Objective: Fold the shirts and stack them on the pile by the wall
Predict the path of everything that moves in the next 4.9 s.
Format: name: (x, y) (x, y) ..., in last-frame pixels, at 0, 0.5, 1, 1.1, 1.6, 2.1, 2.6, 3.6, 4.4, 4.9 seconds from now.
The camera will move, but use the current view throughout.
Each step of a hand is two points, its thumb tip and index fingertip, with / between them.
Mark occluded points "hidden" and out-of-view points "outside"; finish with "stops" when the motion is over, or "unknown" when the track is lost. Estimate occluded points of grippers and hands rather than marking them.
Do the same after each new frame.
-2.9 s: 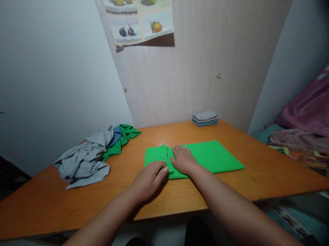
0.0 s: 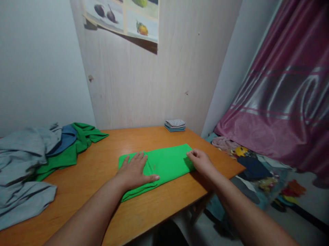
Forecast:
bright green T-shirt: (160, 167) (163, 168) (163, 167) (164, 166) (155, 169) (154, 169) (153, 170) (152, 170) (154, 169) (147, 169)
left hand: (157, 177)/(147, 156) (158, 178)/(147, 156) (158, 178)/(147, 156) (158, 178)/(147, 156) (160, 179)/(148, 157) (160, 178)/(149, 157) (159, 179)/(149, 157) (158, 182)/(149, 158) (157, 176)/(149, 156) (156, 178)/(153, 160)
right hand: (187, 153)/(189, 159) (191, 153)/(194, 152) (188, 151)/(190, 153) (185, 150)/(187, 150) (166, 160)/(165, 160) (159, 157)/(161, 161) (153, 161)/(152, 153) (158, 169)/(158, 158) (180, 168)/(186, 169) (159, 159)/(162, 156)

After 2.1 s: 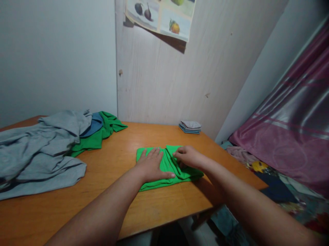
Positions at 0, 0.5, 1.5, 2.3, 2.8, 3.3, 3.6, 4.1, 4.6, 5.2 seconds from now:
bright green T-shirt: (169, 166) (167, 166) (167, 166) (168, 165) (164, 164) (152, 161) (154, 163) (154, 163) (153, 165) (162, 167)
left hand: (175, 176)/(164, 153) (174, 176)/(163, 153) (174, 179)/(164, 154) (173, 174)/(164, 152) (172, 175)/(169, 157) (145, 135)/(145, 144) (150, 143)/(146, 145) (147, 145)/(144, 144) (145, 147)/(144, 149) (147, 151)/(148, 149)
right hand: (174, 155)/(176, 159) (167, 158)/(166, 150) (172, 166)/(172, 156) (194, 170)/(200, 172) (178, 157)/(181, 155) (148, 183)/(145, 181) (147, 187)/(140, 180) (141, 197)/(135, 181) (178, 170)/(176, 163) (182, 165)/(180, 159)

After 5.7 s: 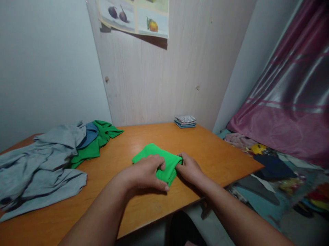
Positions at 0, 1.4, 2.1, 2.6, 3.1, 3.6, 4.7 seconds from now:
bright green T-shirt: (158, 161) (164, 167) (166, 169) (162, 171) (165, 169) (163, 171) (169, 174)
left hand: (166, 190)/(163, 172) (155, 161)/(156, 161) (148, 161)/(146, 165) (146, 159)/(143, 159) (154, 162)/(158, 156) (155, 160)/(158, 155) (165, 157)/(166, 147)
right hand: (176, 164)/(177, 162) (167, 178)/(164, 162) (149, 175)/(155, 168) (163, 159)/(161, 158) (167, 156)/(163, 154) (160, 170)/(157, 167) (173, 159)/(172, 152)

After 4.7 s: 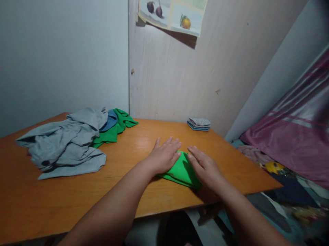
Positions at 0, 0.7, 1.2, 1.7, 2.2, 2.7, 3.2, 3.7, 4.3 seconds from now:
bright green T-shirt: (180, 170) (173, 165) (175, 165) (173, 165) (172, 164) (176, 166) (178, 166) (176, 165) (179, 167)
left hand: (179, 154)/(180, 145) (163, 145)/(156, 148) (166, 158)/(163, 154) (167, 153)/(160, 153) (162, 144)/(158, 148) (173, 161)/(169, 150) (177, 159)/(174, 149) (194, 171)/(188, 158) (194, 191)/(193, 164)
right hand: (187, 157)/(185, 150) (179, 167)/(184, 156) unknown

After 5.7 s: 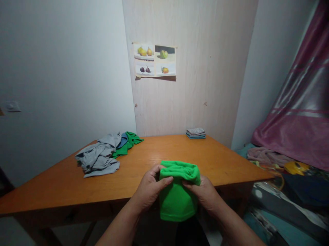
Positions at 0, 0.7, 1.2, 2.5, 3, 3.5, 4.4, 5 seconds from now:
bright green T-shirt: (179, 191) (177, 192) (176, 194) (174, 192) (172, 189) (174, 192) (187, 195) (178, 151)
left hand: (173, 179)/(170, 174) (176, 182)/(175, 181) (176, 185)/(176, 185) (166, 173)/(161, 162) (162, 165)/(157, 158) (176, 174)/(168, 163) (180, 202)/(178, 188) (162, 158)/(164, 155)
right hand: (183, 183)/(178, 173) (191, 190)/(188, 177) (186, 199)/(181, 186) (191, 187)/(185, 175) (185, 185)/(181, 181) (184, 182)/(185, 156) (193, 185)/(193, 177) (193, 157)/(190, 149)

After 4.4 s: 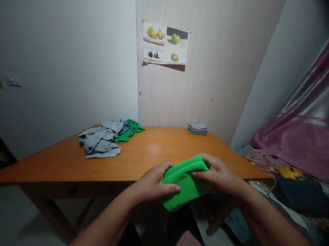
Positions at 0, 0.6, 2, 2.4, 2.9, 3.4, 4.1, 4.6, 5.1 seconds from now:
bright green T-shirt: (186, 184) (180, 143) (177, 164) (178, 164) (177, 164) (176, 163) (177, 165) stops
left hand: (178, 189)/(178, 176) (164, 147)/(166, 145) (157, 159)/(157, 160) (157, 160)/(158, 161) (161, 154)/(162, 155) (161, 160)/(159, 162) (174, 150)/(175, 148) (180, 159)/(174, 152) (179, 161)/(174, 153)
right hand: (193, 175)/(194, 168) (195, 150)/(192, 141) (172, 157)/(178, 150) (166, 158)/(169, 151) (166, 161)/(168, 152) (165, 161)/(166, 152) (165, 165)/(163, 154) (178, 156)/(178, 152) (179, 156)/(180, 151)

